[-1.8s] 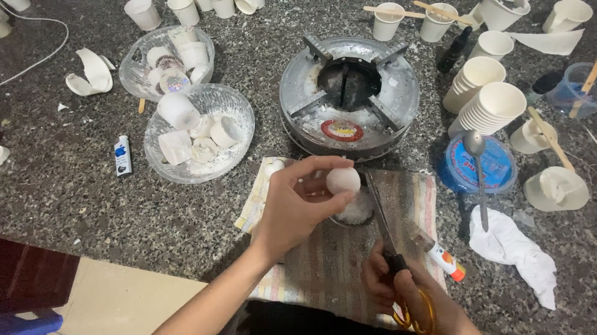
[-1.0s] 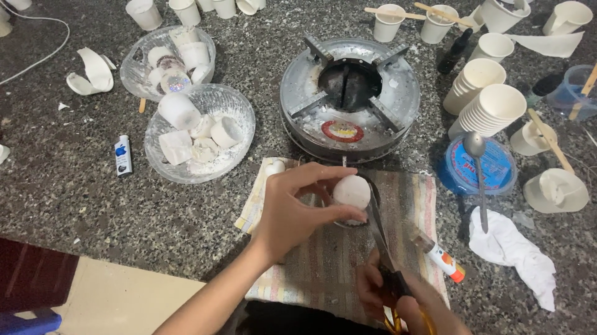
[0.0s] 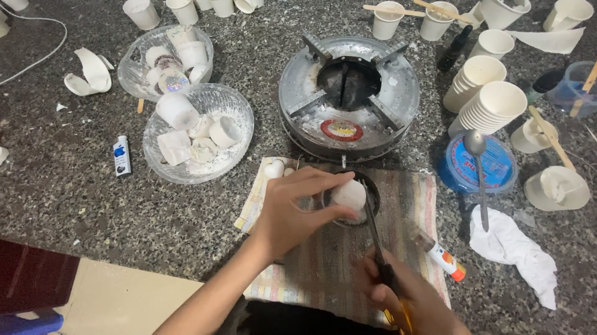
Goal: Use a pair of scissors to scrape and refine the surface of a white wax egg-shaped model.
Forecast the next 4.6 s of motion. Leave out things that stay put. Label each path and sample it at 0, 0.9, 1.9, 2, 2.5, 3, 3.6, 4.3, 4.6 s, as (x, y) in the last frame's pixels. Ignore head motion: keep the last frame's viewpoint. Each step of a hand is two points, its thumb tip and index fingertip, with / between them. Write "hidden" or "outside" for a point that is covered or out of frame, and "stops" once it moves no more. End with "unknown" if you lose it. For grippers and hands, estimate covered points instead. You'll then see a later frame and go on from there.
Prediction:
scissors with amber handles: (382, 262) (376, 262) (378, 261) (379, 262) (378, 257) (387, 260) (378, 257) (397, 260) (431, 195)
left hand: (355, 213)/(351, 178) (358, 204)/(346, 174) (353, 204)/(348, 169) (354, 207)/(352, 170) (354, 204)/(351, 166) (333, 185)/(351, 172) (343, 194)/(352, 176) (326, 216)/(359, 195) (342, 201)/(354, 177)
right hand: (377, 291)/(372, 282) (363, 299)/(369, 282) (348, 288)/(370, 261) (347, 284)/(374, 273) (351, 279)/(375, 245) (356, 277)/(381, 271) (347, 281)/(395, 233) (384, 289)/(408, 259) (411, 215)/(437, 211)

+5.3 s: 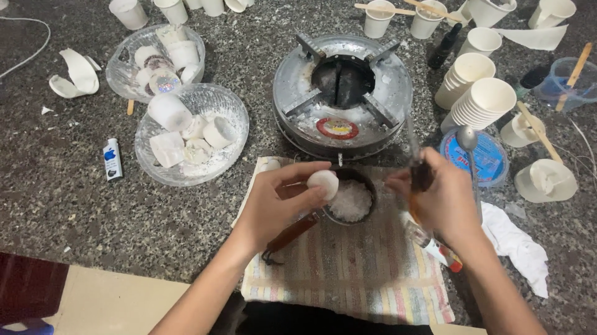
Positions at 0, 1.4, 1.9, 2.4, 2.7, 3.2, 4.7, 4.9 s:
white wax egg-shaped model: (323, 184) (330, 182) (325, 173) (345, 180) (345, 189) (342, 192) (338, 214) (354, 206)
scissors with amber handles: (418, 169) (418, 208) (417, 231) (401, 234) (402, 235) (398, 240) (395, 209) (394, 190)
left hand: (326, 193)/(329, 167) (340, 203)/(325, 169) (336, 199)/(327, 160) (336, 192)/(342, 159) (335, 198)/(348, 178) (337, 205)/(355, 179) (337, 221)/(355, 209) (355, 209)/(371, 212)
right hand: (386, 188)/(407, 174) (388, 232)/(407, 183) (393, 252)/(404, 229) (376, 258)/(407, 216) (380, 253)/(404, 216) (374, 272)/(408, 241) (407, 230)/(413, 200) (407, 203)/(420, 221)

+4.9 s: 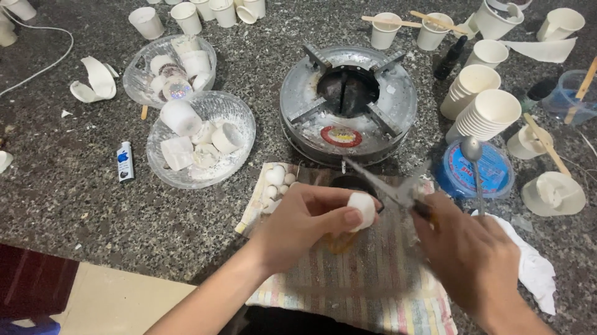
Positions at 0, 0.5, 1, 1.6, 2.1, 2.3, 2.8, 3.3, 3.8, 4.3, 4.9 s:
white wax egg-shaped model: (361, 210) (377, 211) (347, 177) (375, 180) (386, 182) (386, 179) (387, 183) (382, 185) stops
scissors with amber handles: (401, 197) (402, 192) (418, 192) (435, 213) (446, 220) (444, 223) (437, 220) (437, 225) (439, 225) (434, 223) (431, 217)
left hand: (362, 213)/(377, 217) (380, 215)/(392, 213) (349, 181)/(364, 167) (375, 201)/(393, 171) (379, 195)/(404, 165) (380, 189)/(404, 164) (380, 192)/(400, 168) (376, 193)/(396, 175) (377, 193)/(398, 175) (375, 194)/(398, 180) (372, 192)/(397, 180)
right hand: (413, 210)/(426, 229) (415, 185)/(416, 178) (440, 205)/(430, 186) (418, 212)/(421, 218) (432, 213)/(434, 216) (428, 211)/(433, 197) (411, 211)/(411, 207) (409, 215)/(397, 214) (412, 212)/(408, 212) (407, 209)/(404, 204) (405, 206)/(398, 201)

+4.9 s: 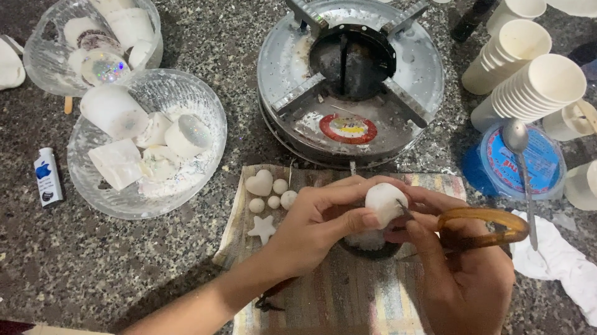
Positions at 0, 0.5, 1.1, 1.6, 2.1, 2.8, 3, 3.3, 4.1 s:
white wax egg-shaped model: (385, 204) (383, 205) (382, 205) (380, 203) (379, 200) (375, 202) stops
scissors with amber handles: (446, 235) (442, 236) (441, 234) (433, 234) (439, 224) (442, 230) (441, 230) (441, 232) (436, 231)
left hand: (378, 215)/(404, 191) (381, 220)/(395, 177) (384, 222)/(398, 189) (380, 216)/(395, 189) (377, 233)/(391, 173) (380, 237)/(388, 186) (379, 236)/(389, 182) (379, 231)/(395, 186) (382, 231)/(385, 182)
right hand: (414, 222)/(403, 213) (413, 222)/(404, 215) (410, 221)/(395, 222) (401, 223)/(389, 231) (408, 216)/(393, 227) (403, 216)/(397, 208) (404, 217)/(396, 212) (406, 219)/(398, 218) (402, 217)/(398, 225)

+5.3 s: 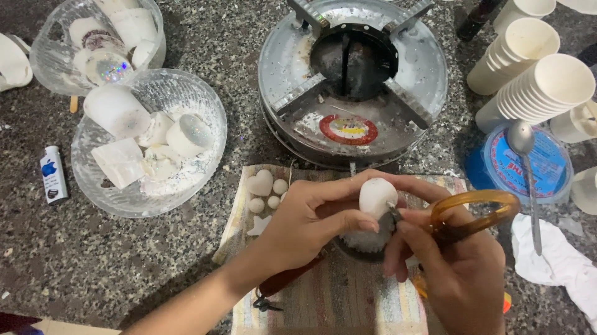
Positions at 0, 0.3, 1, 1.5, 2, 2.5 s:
white wax egg-shaped model: (378, 198) (380, 200) (379, 199) (383, 198) (379, 209) (381, 211)
left hand: (376, 223)/(391, 182) (380, 226)/(397, 187) (378, 220)/(386, 215) (380, 218)/(393, 202) (385, 241)/(394, 189) (384, 237)/(392, 183)
right hand: (407, 222)/(397, 223) (412, 215)/(409, 217) (407, 214)/(405, 221) stops

